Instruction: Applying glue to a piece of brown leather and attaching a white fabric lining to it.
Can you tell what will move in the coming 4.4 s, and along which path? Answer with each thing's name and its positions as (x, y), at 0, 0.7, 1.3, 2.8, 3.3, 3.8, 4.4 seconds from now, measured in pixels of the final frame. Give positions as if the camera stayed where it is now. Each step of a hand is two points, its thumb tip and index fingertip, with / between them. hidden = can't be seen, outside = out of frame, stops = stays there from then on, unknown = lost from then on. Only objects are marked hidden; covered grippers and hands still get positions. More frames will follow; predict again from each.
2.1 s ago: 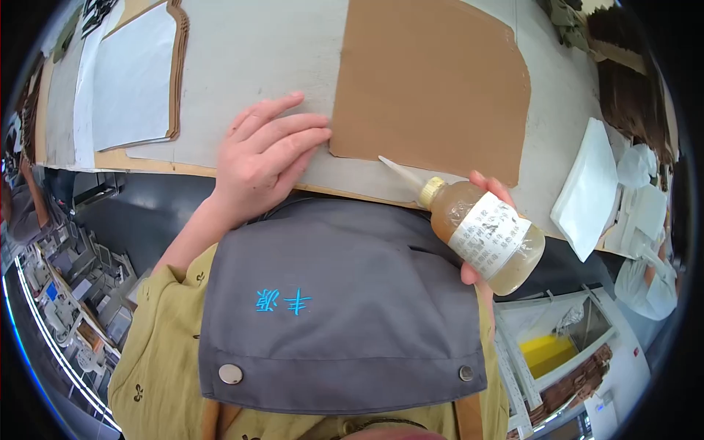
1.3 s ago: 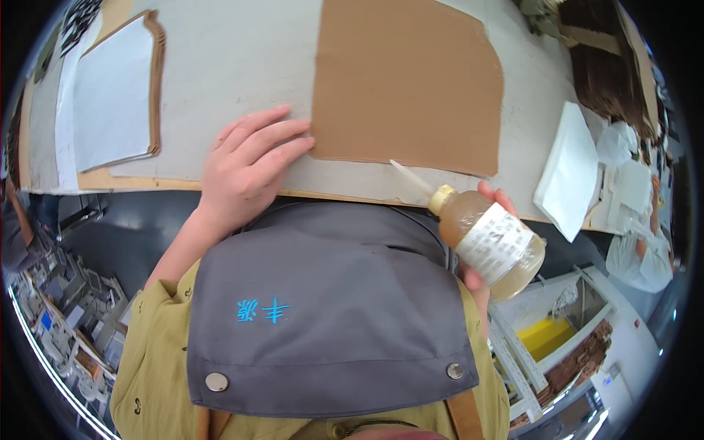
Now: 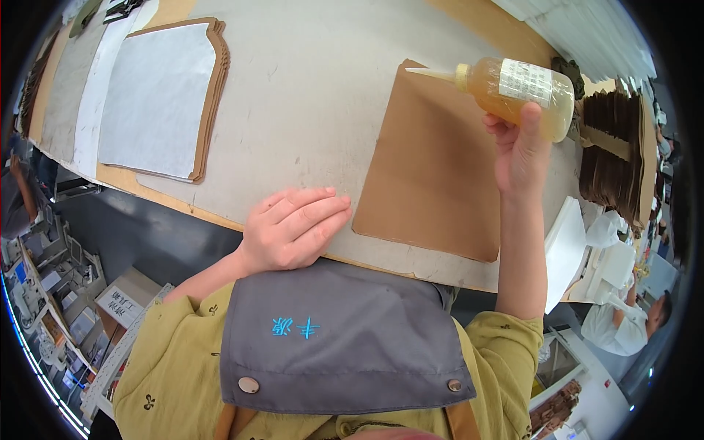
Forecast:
glue squeeze bottle: (517, 92) (498, 96) (464, 163) (589, 270) (589, 277) stops
white fabric lining: (604, 229) (604, 229) (604, 229) (604, 229) (602, 230) (633, 320) (605, 335)
left hand: (327, 214)/(344, 211) (326, 217)/(343, 213) (325, 213)/(342, 209) (295, 179)/(321, 165) (340, 208)/(372, 203) (468, 278)/(515, 231) (602, 371)/(641, 229)
right hand: (531, 101)/(516, 80) (520, 104)/(502, 87) (501, 173)/(476, 127) (578, 254)/(590, 256) (612, 235)/(615, 232) (637, 326)/(645, 320) (574, 337)/(581, 351)

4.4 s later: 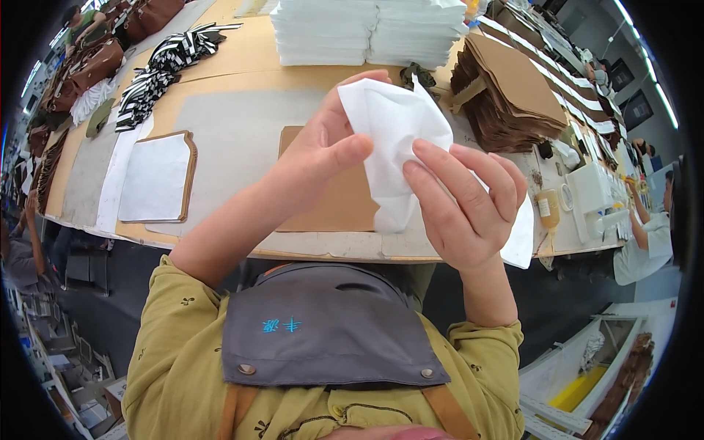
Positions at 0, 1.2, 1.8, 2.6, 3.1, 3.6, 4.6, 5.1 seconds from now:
white fabric lining: (398, 137) (393, 159) (435, 168) (433, 184) (433, 171) (425, 154) (346, 195) (340, 164)
left hand: (368, 133)/(387, 82) (322, 136)/(340, 133) (319, 180)/(340, 154) (305, 91)/(351, 129) (323, 101)/(332, 114) (390, 178)/(415, 203) (374, 147)/(415, 155) (232, 138)/(314, 135)
right hand: (415, 179)/(411, 172) (472, 143)/(466, 126) (536, 127)/(533, 104) (534, 117)/(528, 105) (528, 98)/(523, 94) (499, 134)/(518, 101) (385, 152)/(396, 117) (418, 105)/(415, 97)

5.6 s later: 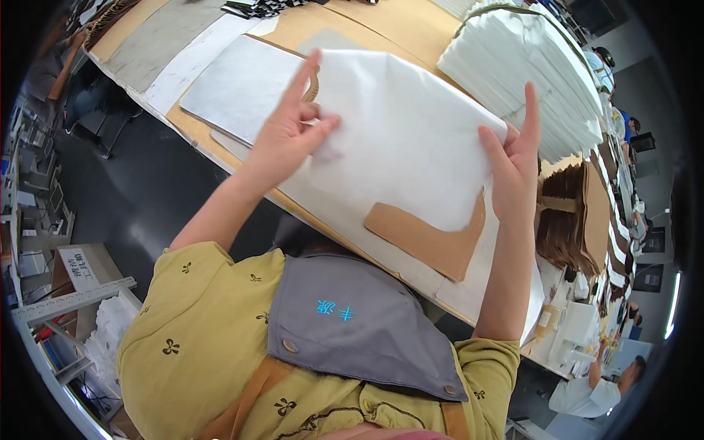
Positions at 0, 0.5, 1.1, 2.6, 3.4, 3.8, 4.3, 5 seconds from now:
white fabric lining: (401, 143) (299, 138) (297, 139) (298, 123) (294, 124) (305, 117) (300, 110) (404, 153)
left hand: (338, 123)/(329, 71) (246, 115)/(260, 111) (222, 156)/(251, 143) (241, 123)/(236, 90) (255, 106)/(246, 86) (255, 109)/(247, 98) (253, 105)/(252, 88) (304, 109)/(362, 126)
right hand: (485, 130)/(510, 92) (364, 119)/(357, 113) (372, 167)/(346, 163) (354, 156)/(368, 164) (345, 124)/(355, 121) (341, 118)/(369, 99) (351, 118)/(357, 116) (488, 187)/(495, 178)

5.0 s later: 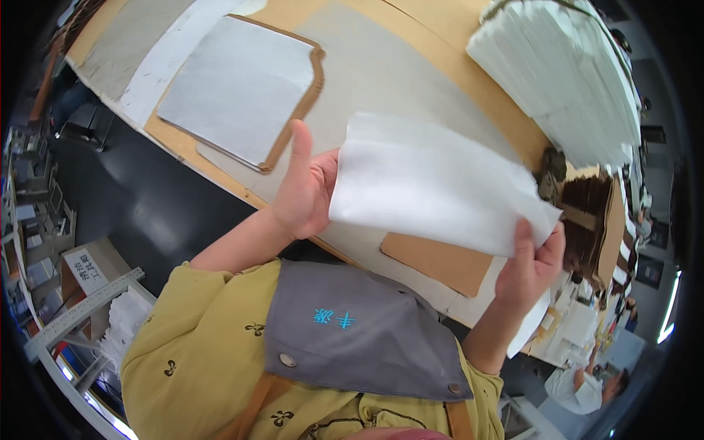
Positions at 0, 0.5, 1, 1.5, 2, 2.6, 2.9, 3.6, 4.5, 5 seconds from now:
white fabric lining: (435, 185) (448, 235) (457, 219) (466, 203) stops
left hand: (308, 122)/(383, 143) (406, 193)/(409, 152) (424, 177)/(429, 170) (429, 168)/(440, 157) (432, 168)/(442, 157) (432, 167)/(441, 156) (431, 168)/(436, 158) (431, 168)/(440, 157) (418, 162)/(427, 150) (419, 162)/(428, 151)
right hand: (521, 227)/(529, 215) (489, 270)/(525, 253) (486, 258)/(493, 246) (500, 243)/(504, 232) (499, 244)/(503, 234) (498, 241)/(502, 232) (496, 240)/(499, 232) (496, 238)/(498, 230) (491, 229)/(497, 219) (493, 228)/(498, 214)

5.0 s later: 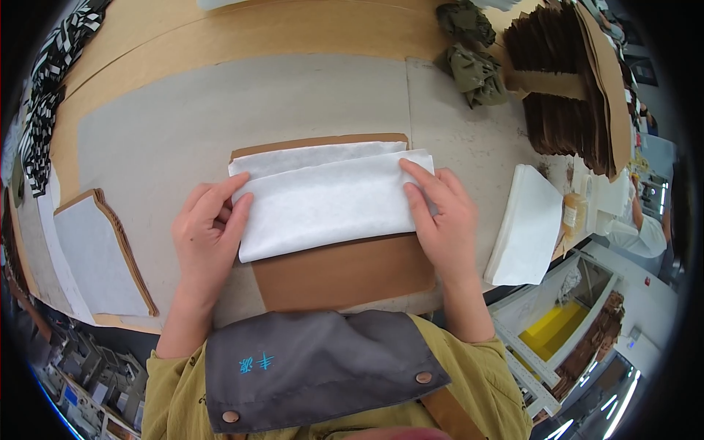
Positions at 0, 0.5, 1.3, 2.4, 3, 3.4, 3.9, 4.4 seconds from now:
white fabric lining: (330, 199) (327, 200) (328, 195) (355, 198) (332, 203) (325, 206) (317, 214) (337, 204)
left hand: (243, 199)/(243, 177) (238, 198)/(238, 175) (254, 197)/(250, 175) (338, 214)/(352, 164) (353, 138)/(378, 131) (348, 128)/(383, 136) (348, 132)/(381, 135) (323, 211)/(335, 161)
right hand: (410, 189)/(406, 165) (405, 188)/(402, 164) (416, 187)/(411, 161) (399, 188)/(402, 164) (404, 189)/(397, 166) (405, 206)/(388, 179) (396, 225)/(382, 204) (410, 208)/(398, 187)

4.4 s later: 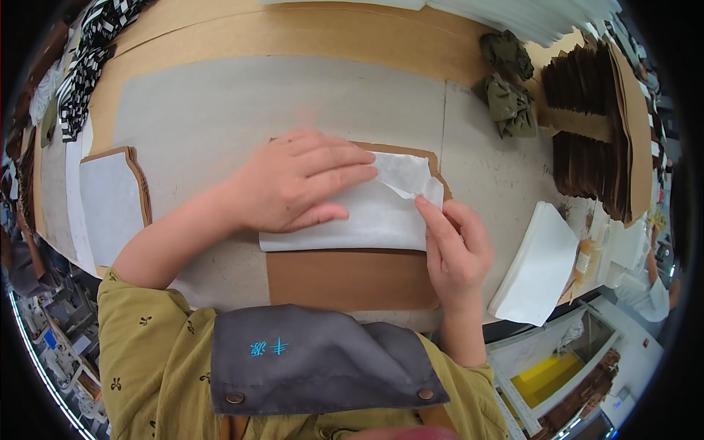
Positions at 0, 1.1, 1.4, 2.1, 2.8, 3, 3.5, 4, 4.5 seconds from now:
white fabric lining: (361, 207) (335, 206) (318, 226) (359, 214) (360, 212) (361, 212) (360, 217) (361, 213) (366, 217)
left hand: (347, 210)/(366, 165) (357, 137)/(384, 151) (361, 136)/(381, 148) (338, 248)/(367, 189) (351, 244)/(388, 180) (370, 237)/(409, 182) (361, 201)/(422, 181) (376, 201)/(427, 179) (386, 193)/(422, 139)
right hand: (429, 224)/(421, 201) (388, 250)/(379, 252) (359, 286)/(348, 287) (422, 232)/(420, 226) (426, 217)/(430, 200) stops

